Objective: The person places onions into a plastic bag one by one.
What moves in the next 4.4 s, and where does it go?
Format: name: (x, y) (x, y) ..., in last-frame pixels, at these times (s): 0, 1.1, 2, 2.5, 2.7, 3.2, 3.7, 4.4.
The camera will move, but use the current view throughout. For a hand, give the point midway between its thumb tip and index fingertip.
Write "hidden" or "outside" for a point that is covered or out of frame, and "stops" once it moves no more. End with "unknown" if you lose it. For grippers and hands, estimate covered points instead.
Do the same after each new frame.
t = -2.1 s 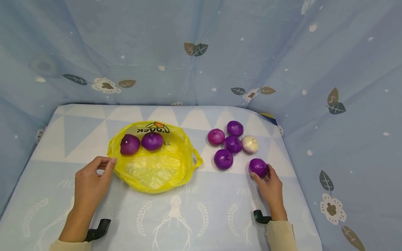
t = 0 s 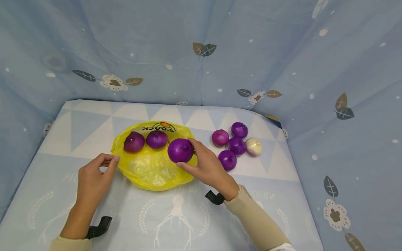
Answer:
purple onion: (180, 151) (174, 146) (172, 142) stops
right hand: (181, 152) (174, 147) (173, 142) (179, 139) (180, 139) (180, 147) (177, 147) (182, 158)

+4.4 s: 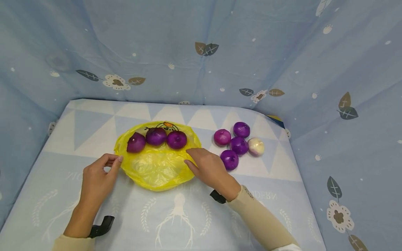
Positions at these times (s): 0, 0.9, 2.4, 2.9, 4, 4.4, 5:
right hand: (184, 158) (210, 167) (226, 163) stops

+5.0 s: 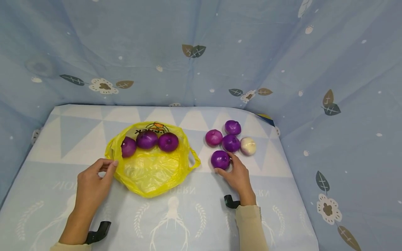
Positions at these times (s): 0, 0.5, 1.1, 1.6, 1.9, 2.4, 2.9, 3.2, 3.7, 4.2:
purple onion: (220, 160) (221, 160) (220, 160) (219, 161) (218, 161) (217, 161) (216, 160) (216, 160) (213, 157) (200, 153)
right hand: (220, 161) (220, 161) (220, 161) (219, 162) (218, 163) (217, 162) (217, 161) (216, 161) (213, 159) (200, 155)

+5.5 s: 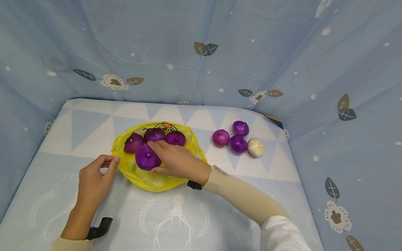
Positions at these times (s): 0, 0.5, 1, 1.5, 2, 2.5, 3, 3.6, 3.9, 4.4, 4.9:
purple onion: (148, 157) (138, 163) stops
right hand: (148, 158) (139, 164) (138, 163) (139, 164) (138, 164) (138, 164) (140, 162) (141, 162) (139, 164) (152, 168) (178, 170)

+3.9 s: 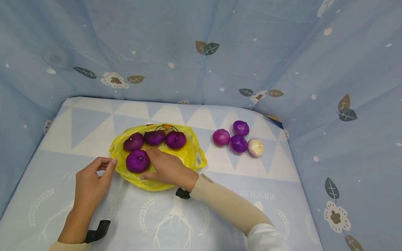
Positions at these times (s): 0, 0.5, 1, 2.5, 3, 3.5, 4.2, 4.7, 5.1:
right hand: (139, 163) (153, 167) (178, 169) (253, 152) (258, 149) stops

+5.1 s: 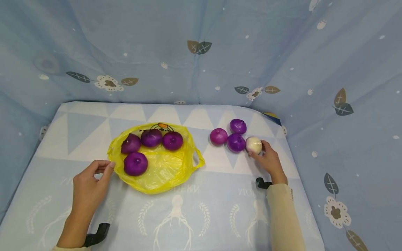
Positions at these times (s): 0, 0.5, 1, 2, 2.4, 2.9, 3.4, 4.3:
white onion: (254, 145) (253, 146) (253, 147) (254, 142) (250, 140) (234, 139) (209, 145) (163, 157)
right hand: (254, 146) (254, 147) (254, 148) (255, 144) (251, 142) (235, 142) (210, 147) (164, 158)

